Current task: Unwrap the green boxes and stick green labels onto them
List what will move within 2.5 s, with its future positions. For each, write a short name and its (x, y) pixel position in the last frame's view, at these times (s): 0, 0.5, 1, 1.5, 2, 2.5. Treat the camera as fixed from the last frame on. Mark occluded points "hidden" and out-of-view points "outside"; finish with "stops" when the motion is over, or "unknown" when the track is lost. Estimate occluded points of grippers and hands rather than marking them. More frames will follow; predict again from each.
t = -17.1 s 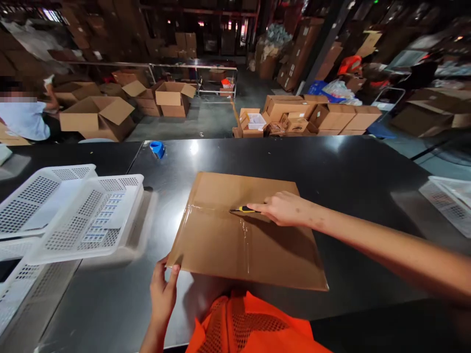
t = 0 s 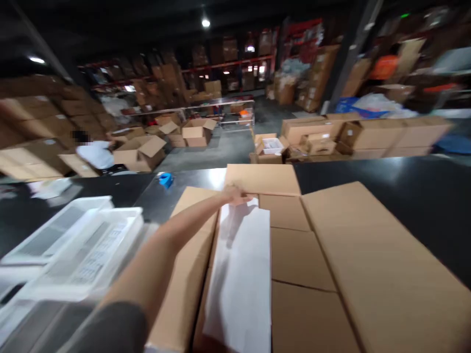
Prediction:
white-backed green label sheets: (241, 275) (246, 277) (256, 282) (282, 304) outside outside

